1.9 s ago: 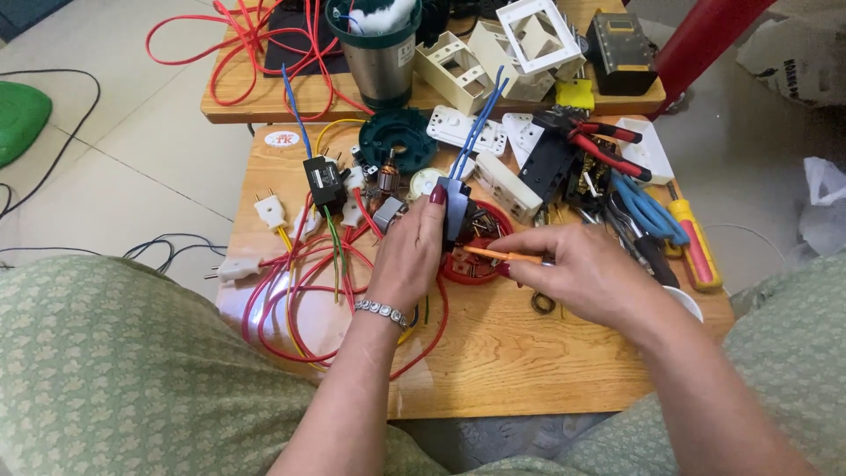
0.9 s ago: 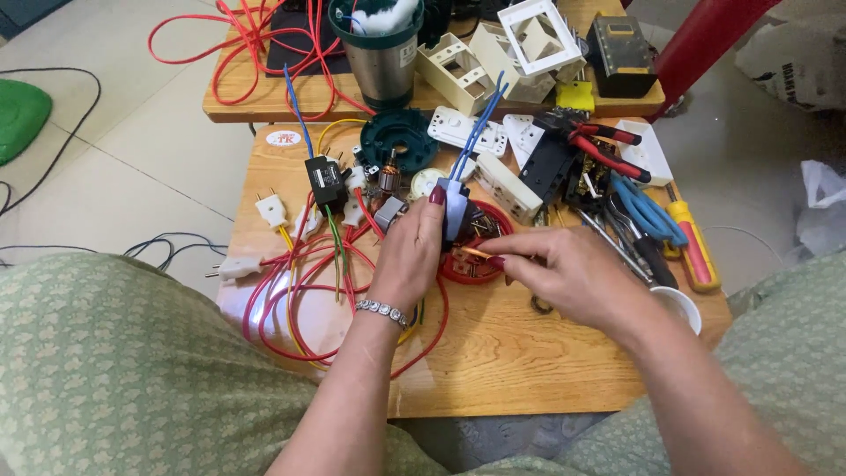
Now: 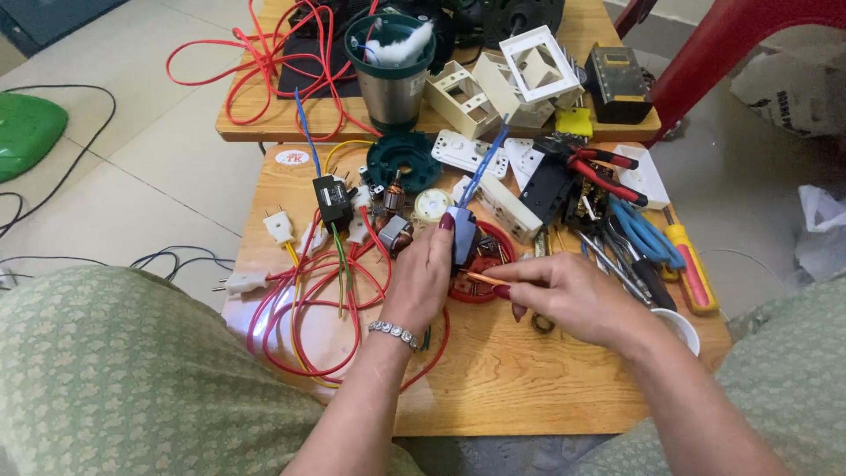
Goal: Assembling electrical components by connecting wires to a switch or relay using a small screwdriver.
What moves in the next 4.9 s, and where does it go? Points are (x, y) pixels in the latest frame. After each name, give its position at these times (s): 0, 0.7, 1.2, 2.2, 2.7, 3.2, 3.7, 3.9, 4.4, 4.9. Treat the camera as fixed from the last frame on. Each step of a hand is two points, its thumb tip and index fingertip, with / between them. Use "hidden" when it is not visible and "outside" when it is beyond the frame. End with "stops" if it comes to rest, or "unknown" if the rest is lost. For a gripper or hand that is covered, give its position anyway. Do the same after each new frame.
black switch with blue and yellow wires: (461, 237) (467, 238) (466, 237) (431, 214) (427, 212) (434, 211) (439, 216) (432, 211) (440, 218) (449, 219)
small orange screwdriver: (500, 283) (498, 283) (501, 281) (486, 251) (479, 268) (482, 271) (483, 268) (492, 246) (486, 261) (497, 263)
left hand: (444, 219)/(456, 238) (450, 217)/(462, 247) (444, 217)/(464, 245) (398, 205)/(440, 218) (396, 211)/(437, 224) (406, 209)/(442, 228) (417, 208)/(449, 225) (402, 196)/(444, 215) (416, 199)/(449, 226) (428, 199)/(455, 217)
right hand: (512, 295)/(492, 280) (512, 291)/(490, 281) (514, 280)/(495, 279) (463, 264)/(461, 270) (452, 270)/(450, 281) (452, 274)/(454, 283) (452, 270)/(454, 280) (488, 255)/(482, 262) (507, 277)/(484, 257) (510, 279)/(487, 259)

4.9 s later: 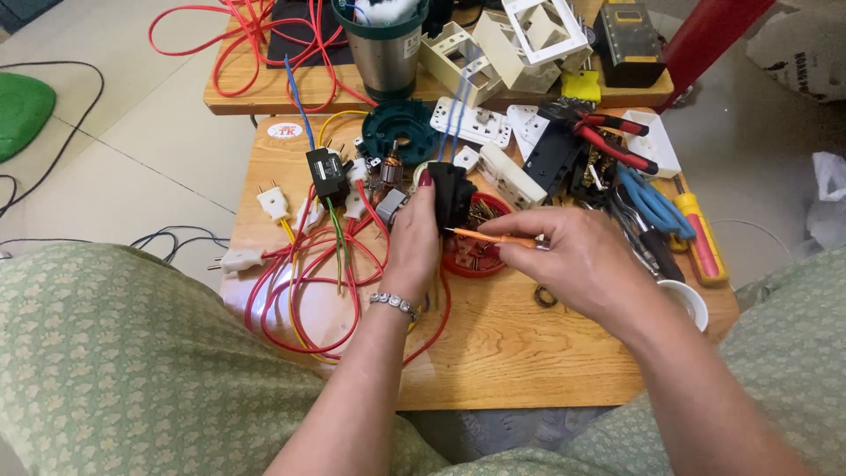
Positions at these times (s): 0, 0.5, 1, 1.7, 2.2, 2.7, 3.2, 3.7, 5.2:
black switch with blue and yellow wires: (449, 196) (445, 206) (446, 210) (495, 216) (519, 204) (526, 202) (523, 203) (522, 201) (447, 170)
small orange screwdriver: (500, 239) (477, 255) (475, 257) (547, 205) (571, 192) (580, 188) (576, 189) (575, 187) (561, 191)
left hand: (428, 175)/(456, 194) (427, 189)/(443, 217) (429, 187)/(448, 213) (470, 184)/(498, 211) (519, 250)/(496, 226) (509, 251)/(505, 226) (519, 253)/(513, 244) (516, 245)/(509, 235) (469, 208)/(442, 191)
right hand: (514, 256)/(489, 236) (489, 264)/(469, 244) (492, 268)/(468, 250) (493, 211)/(495, 210) (526, 191)/(531, 205) (534, 187)/(540, 205) (529, 185)/(542, 211) (532, 187)/(542, 211) (511, 194)/(516, 171)

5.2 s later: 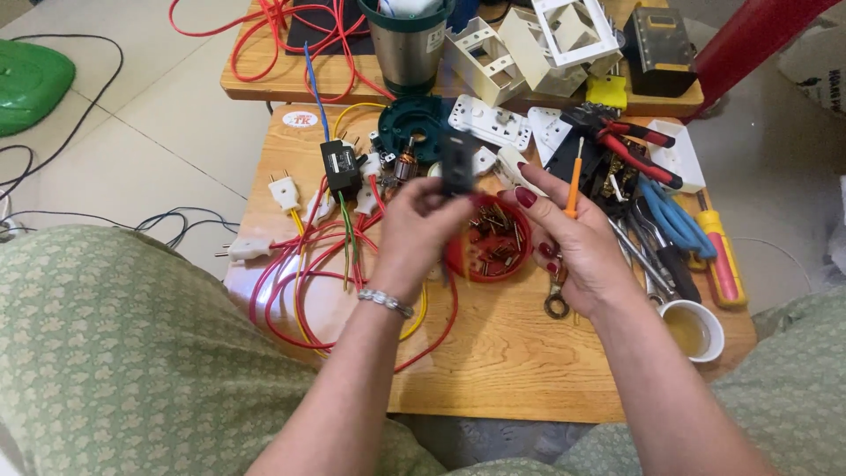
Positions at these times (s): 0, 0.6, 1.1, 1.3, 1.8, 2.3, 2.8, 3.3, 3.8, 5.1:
black switch with blue and yellow wires: (457, 164) (301, 143) (293, 168) (304, 175) (301, 179) (303, 174) (299, 180) stops
small orange screwdriver: (574, 192) (577, 185) (577, 188) (573, 191) (566, 198) (538, 213) (557, 212) (579, 210) (552, 212) (532, 220)
round red dish of screws: (488, 238) (488, 238) (488, 238) (488, 238) (488, 238) (484, 237) (507, 240) (531, 255) (529, 256) (540, 260)
left hand: (478, 205)/(451, 185) (333, 165)/(297, 154) (319, 180)/(283, 183) (326, 192)/(292, 192) (323, 199)/(277, 189) (317, 185)/(269, 151) (422, 209)/(416, 187) (408, 220)/(417, 196) (414, 208)/(422, 191) (446, 218)/(441, 169)
right hand: (522, 192)/(528, 169) (523, 189)/(525, 176) (527, 195)/(525, 181) (525, 200)/(525, 184) (523, 211)/(521, 193) (515, 242)/(519, 215) (545, 246)/(552, 223) (565, 252)/(579, 236) (533, 240)/(533, 230) (510, 246)/(512, 239)

